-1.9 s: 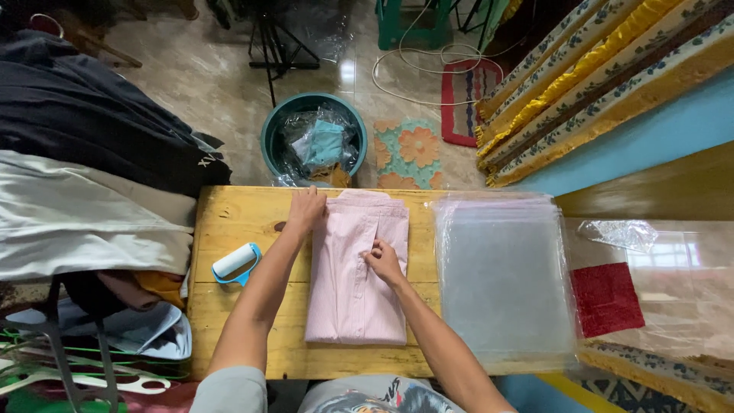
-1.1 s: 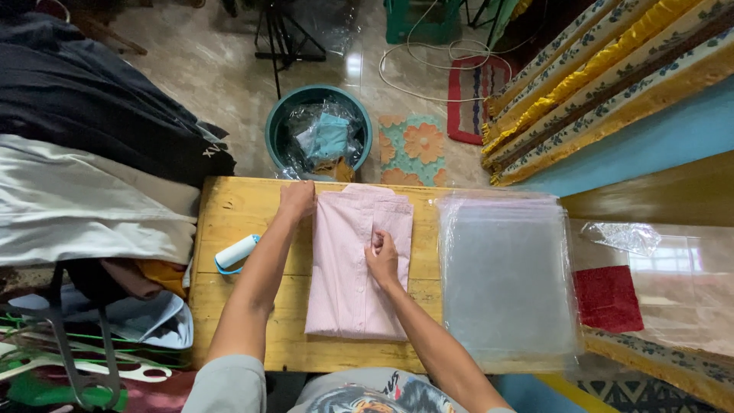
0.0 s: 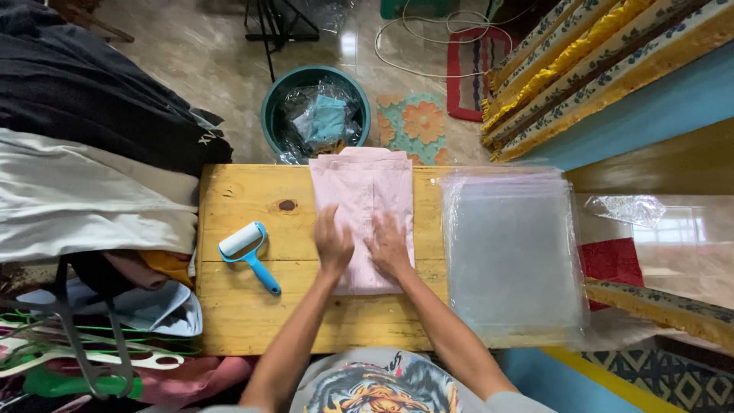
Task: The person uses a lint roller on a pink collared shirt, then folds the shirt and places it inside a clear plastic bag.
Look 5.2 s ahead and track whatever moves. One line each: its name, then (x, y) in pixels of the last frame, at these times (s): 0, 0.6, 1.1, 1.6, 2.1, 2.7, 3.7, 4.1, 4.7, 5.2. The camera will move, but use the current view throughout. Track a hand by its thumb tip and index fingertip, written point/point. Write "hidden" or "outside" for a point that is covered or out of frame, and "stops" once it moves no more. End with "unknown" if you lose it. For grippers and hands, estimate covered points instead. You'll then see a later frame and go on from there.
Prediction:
blue lint roller: (247, 251) (247, 251) (247, 251) (247, 251) (247, 251) (247, 251) (247, 251) (247, 251) (247, 251) (280, 224)
left hand: (345, 225)/(339, 205) (327, 283)/(323, 288) (323, 281)/(322, 287) (319, 276)/(320, 286) (314, 263)/(316, 269) (316, 231)/(310, 233) (332, 207)/(325, 186) (349, 242)/(339, 216) (288, 246)/(267, 230) (296, 247)/(289, 245)
right hand: (362, 237)/(371, 213) (401, 283)/(404, 281) (402, 291)/(403, 290) (406, 288)/(406, 290) (403, 277)/(406, 293) (395, 231)/(401, 237) (365, 188)/(373, 170) (368, 185)/(379, 163) (381, 222)/(392, 198) (388, 286)/(402, 260)

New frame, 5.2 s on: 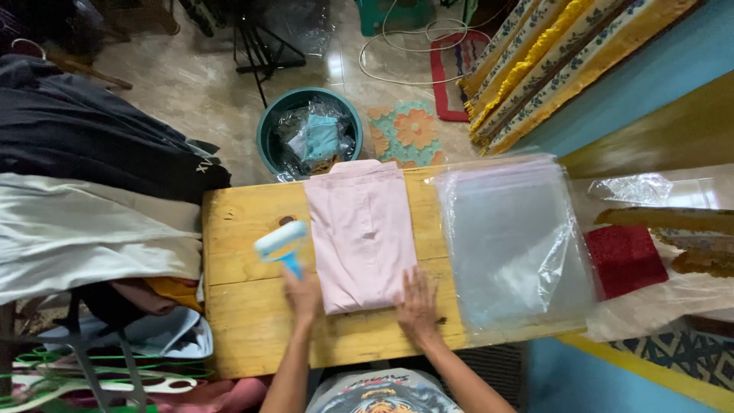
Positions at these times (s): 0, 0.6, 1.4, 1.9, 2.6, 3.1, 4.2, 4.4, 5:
blue lint roller: (284, 247) (384, 174) (319, 183) (337, 303) (281, 286) (387, 277) (370, 251) (484, 241) (521, 238)
clear plastic bag: (514, 245) (514, 245) (514, 245) (514, 245) (502, 236) (506, 232) (510, 241) (536, 240) (501, 249)
left hand: (301, 266)/(294, 265) (395, 187)/(386, 188) (319, 193)/(324, 205) (329, 315)/(323, 325) (274, 301)/(273, 324) (383, 296)/(377, 300) (380, 282)/(379, 282) (493, 264)/(485, 267) (488, 258)/(487, 264)
right hand: (395, 295)/(407, 268) (393, 320)/(396, 293) (358, 298)/(367, 270) (396, 282)/(394, 272) (429, 252)/(453, 222) (411, 286)/(425, 248) (556, 253)/(553, 249) (651, 257)/(648, 253) (606, 329)/(604, 323)

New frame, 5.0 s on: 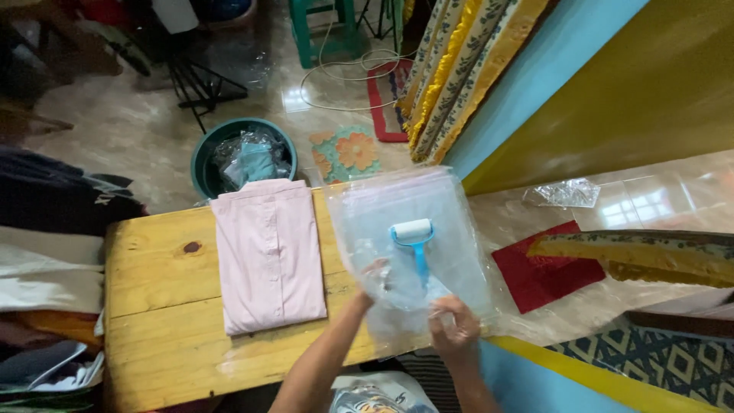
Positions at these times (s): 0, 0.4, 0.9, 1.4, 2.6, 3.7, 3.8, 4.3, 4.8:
pink collared shirt: (268, 257) (268, 257) (268, 257) (268, 257) (258, 263) (194, 314) stops
clear plastic bag: (392, 252) (261, 295) (185, 300) (217, 271) (244, 223) (239, 228) (240, 229) (230, 244) (240, 239)
left hand: (384, 263)/(382, 268) (204, 269)/(261, 278) (181, 273)/(181, 266) (208, 312)/(205, 314) (275, 331)/(253, 296) (249, 306)/(227, 292) (249, 304)/(228, 294) (239, 283)/(246, 283) (245, 291)/(242, 289)
right hand: (432, 314)/(432, 308) (275, 368)/(295, 341) (197, 369)/(225, 340) (274, 278)/(273, 262) (253, 279)/(252, 274) (264, 267)/(256, 254) (268, 265)/(255, 254) (259, 278)/(251, 268) (274, 256)/(273, 251)

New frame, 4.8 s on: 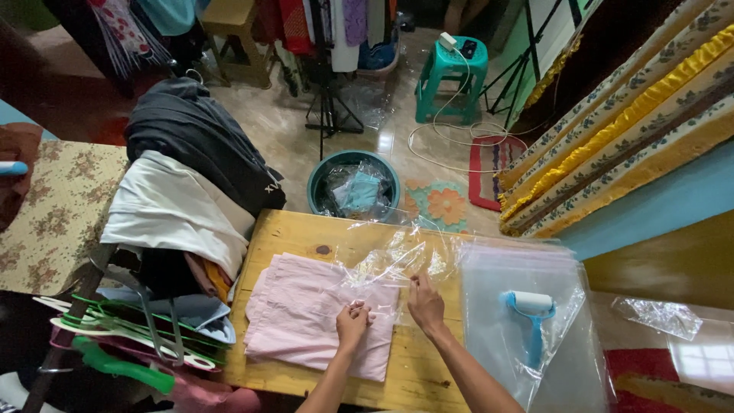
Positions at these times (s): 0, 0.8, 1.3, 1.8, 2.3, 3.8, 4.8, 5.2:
pink collared shirt: (322, 317) (322, 317) (322, 322) (334, 333) (338, 337) (333, 340) (335, 332) (351, 322)
clear plastic bag: (398, 262) (392, 252) (390, 256) (391, 250) (386, 245) (394, 264) (393, 270) (399, 266)
left hand: (368, 308)/(365, 306) (364, 293)/(350, 276) (394, 346)/(392, 318) (381, 291)/(367, 271) (394, 298)/(389, 294) (342, 265)/(340, 267) (387, 328)/(393, 310) (402, 308)/(405, 297)
right hand: (412, 286)/(410, 281) (405, 277)/(405, 279) (419, 269)/(419, 265) (416, 267)/(412, 262) (404, 260)/(407, 257) (413, 313)/(408, 307) (422, 318)/(423, 307) (422, 303)/(422, 297)

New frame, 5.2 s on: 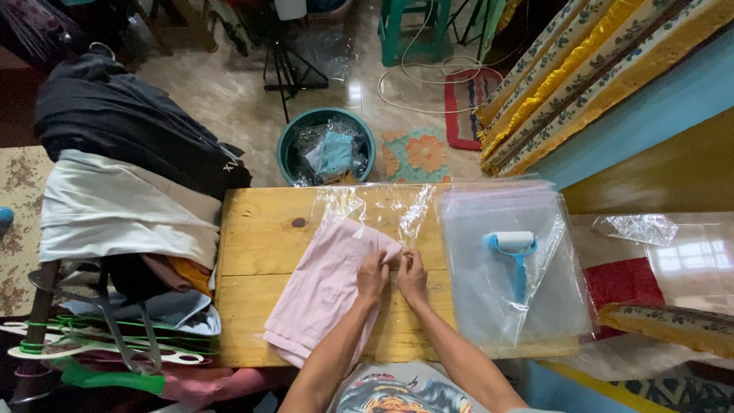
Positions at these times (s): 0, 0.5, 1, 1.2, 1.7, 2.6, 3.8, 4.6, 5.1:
pink collared shirt: (331, 290) (350, 289) (339, 296) (357, 298) (357, 298) (357, 298) (374, 288) (367, 291) (366, 292)
clear plastic bag: (376, 224) (369, 222) (358, 218) (355, 224) (356, 229) (370, 238) (373, 235) (367, 237) (364, 237)
left hand: (385, 264)/(387, 253) (319, 235)/(298, 221) (304, 238)/(304, 236) (309, 251)/(308, 247) (316, 266)/(315, 261) (326, 286)/(327, 281) (344, 274)/(341, 272) (344, 286)/(334, 283) (318, 271)/(323, 278)
right hand: (404, 257)/(404, 250) (398, 248)/(407, 241) (396, 246)/(411, 235) (400, 230)/(410, 222) (408, 240)/(409, 238) (413, 265)/(412, 263) (413, 253)/(399, 256) (420, 265)/(398, 269) (414, 259)/(416, 264)

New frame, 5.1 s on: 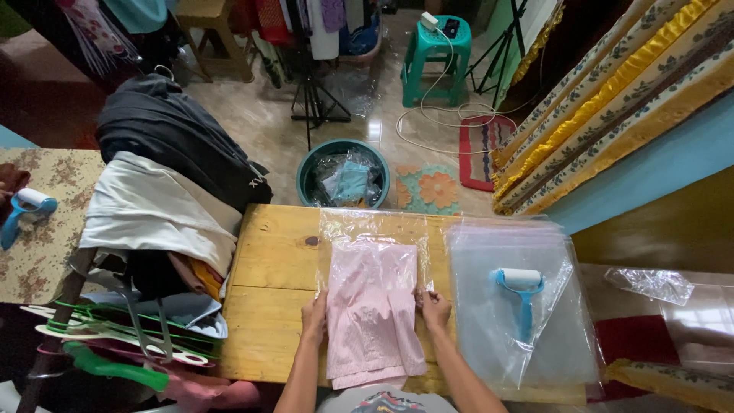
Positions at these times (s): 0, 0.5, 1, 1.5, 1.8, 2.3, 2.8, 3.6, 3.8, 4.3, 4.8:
pink collared shirt: (373, 312) (375, 315) (377, 311) (375, 292) (376, 290) (378, 291) (375, 290) (380, 277) (383, 263) (387, 243) (383, 269)
clear plastic bag: (374, 262) (376, 264) (378, 275) (380, 262) (379, 263) (381, 266) (379, 268) (384, 265) (384, 255) (387, 237) (384, 262)
left hand: (326, 290)/(330, 298) (325, 319)/(329, 317) (332, 335)/(331, 328) (347, 308)/(332, 299) (346, 316)/(341, 311) (342, 311)/(342, 320) (343, 315)/(342, 314) (342, 302)/(339, 305) (347, 288)/(342, 291) (354, 242)/(345, 240) (349, 294)/(339, 294)
right hand: (421, 289)/(422, 294) (428, 313)/(428, 313) (414, 332)/(427, 318) (418, 292)/(416, 286) (409, 303)/(415, 299) (429, 303)/(429, 300) (414, 306)/(421, 295) (419, 294)/(421, 301) (415, 285)/(422, 286) (419, 241)/(429, 242) (432, 291)/(431, 295)

